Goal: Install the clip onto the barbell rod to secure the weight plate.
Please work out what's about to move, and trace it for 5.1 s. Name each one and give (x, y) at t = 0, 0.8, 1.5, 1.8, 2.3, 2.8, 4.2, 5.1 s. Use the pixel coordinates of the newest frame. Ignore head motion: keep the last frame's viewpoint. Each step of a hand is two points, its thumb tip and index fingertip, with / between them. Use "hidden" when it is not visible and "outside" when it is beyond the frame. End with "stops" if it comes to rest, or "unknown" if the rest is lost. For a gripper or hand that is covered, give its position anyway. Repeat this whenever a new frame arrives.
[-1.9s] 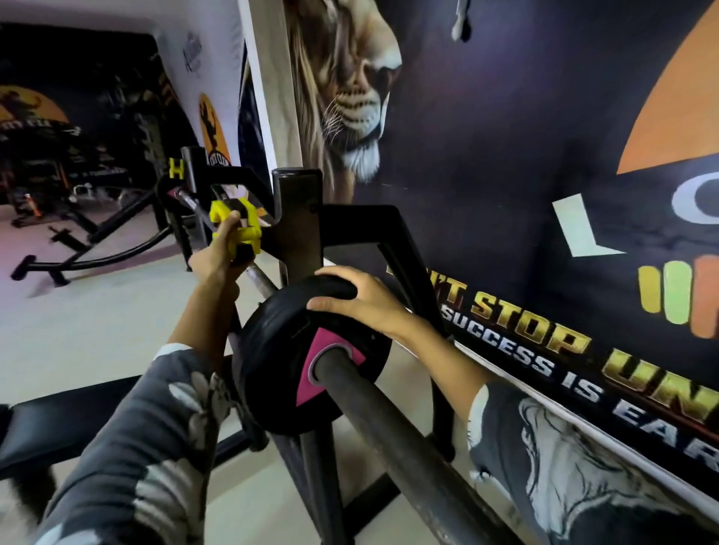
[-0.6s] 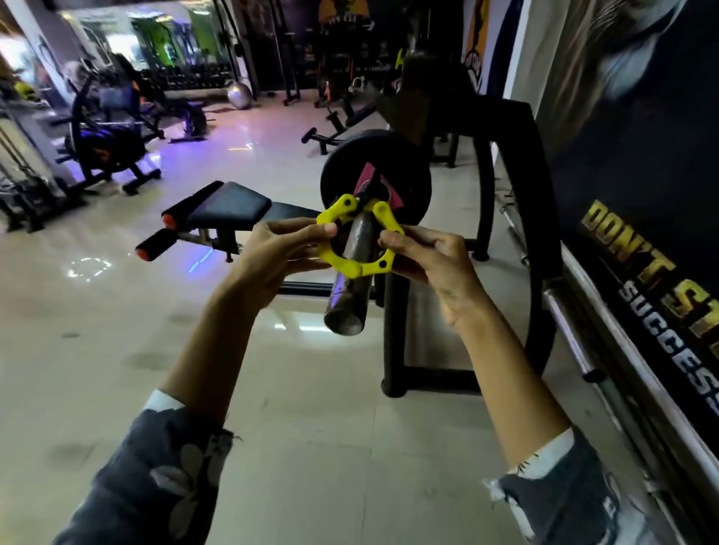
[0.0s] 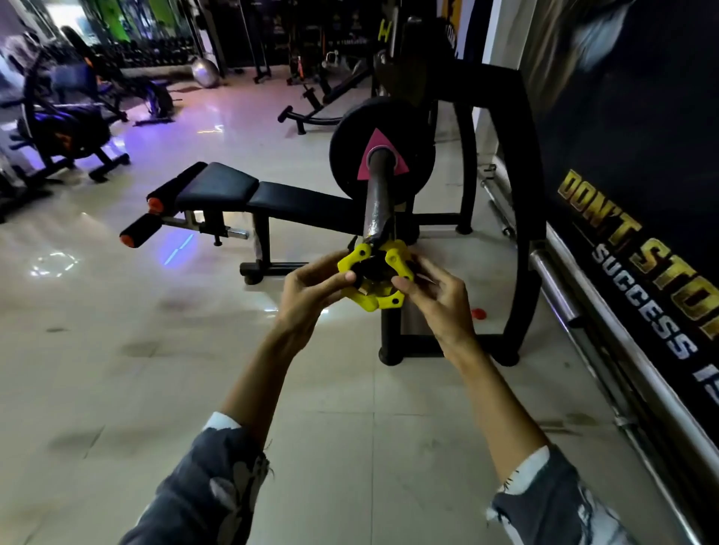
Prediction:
yellow barbell clip: (375, 273) (380, 194) (394, 164) (383, 158) (382, 161) (380, 160) (332, 176) hidden
left hand: (360, 276)/(355, 250) (361, 208)/(359, 192) (417, 129)/(380, 145) (384, 122)/(373, 140) (376, 135)/(368, 154) (370, 141)/(363, 163) (184, 380)/(169, 356) outside
right hand: (393, 280)/(399, 251) (400, 205)/(402, 195) (410, 181)/(399, 176) (400, 171)/(398, 165) (393, 162)/(413, 107) (392, 160)/(414, 108) (219, 373)/(237, 340) (16, 321)/(33, 312)

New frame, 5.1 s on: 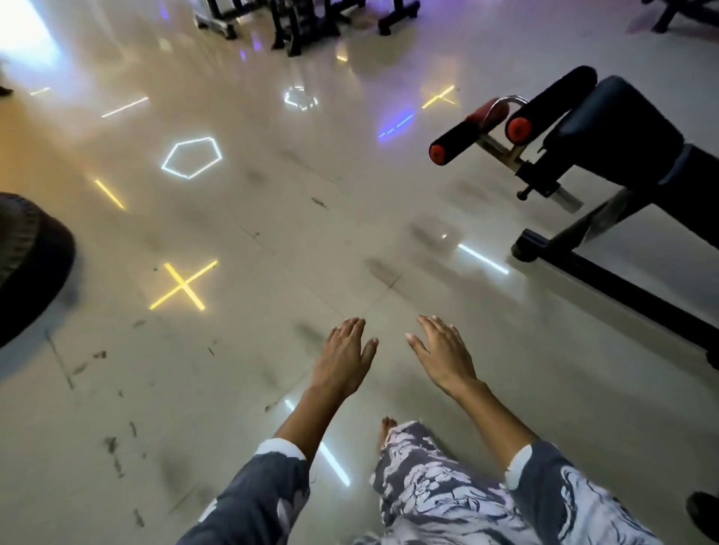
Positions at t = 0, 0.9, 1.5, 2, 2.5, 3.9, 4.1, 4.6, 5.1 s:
left hand: (373, 335)/(361, 313) (354, 60)/(352, 60) (429, 0)/(429, 2) outside outside outside outside outside outside
right hand: (408, 331)/(418, 312) (368, 68)/(377, 64) (437, 7)/(446, 9) outside outside outside outside outside outside

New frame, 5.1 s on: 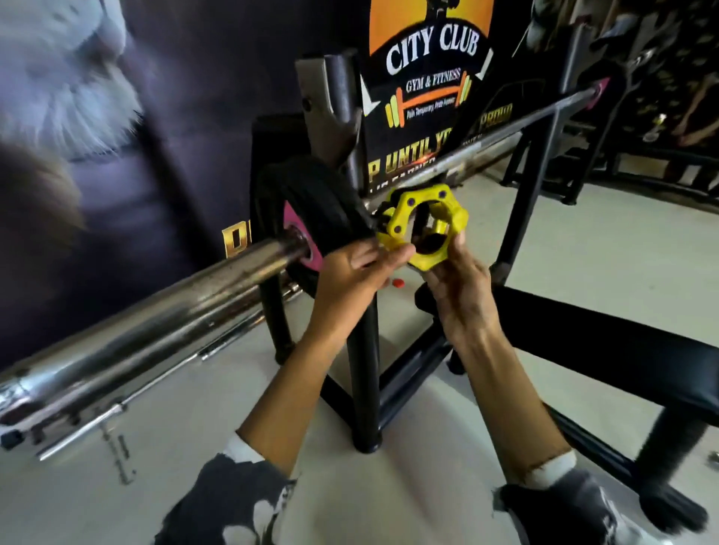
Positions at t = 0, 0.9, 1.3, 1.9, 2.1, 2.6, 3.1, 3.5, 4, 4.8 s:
yellow barbell clip: (422, 226) (202, 492) outside outside outside (211, 277) (264, 243) (265, 240) (272, 242) (276, 244)
left hand: (406, 249)/(413, 244) (209, 479)/(239, 423) outside outside outside/(18, 351) (199, 277)/(227, 256) (259, 238)/(261, 156) (261, 239)/(278, 155) stops
right hand: (452, 238)/(426, 229) (236, 501)/(272, 445) outside outside/(20, 417) (8, 428)/(75, 389) (219, 298)/(249, 284) (289, 262)/(296, 263) (272, 209)/(313, 248) (306, 245)/(310, 254) (310, 262)/(295, 263)

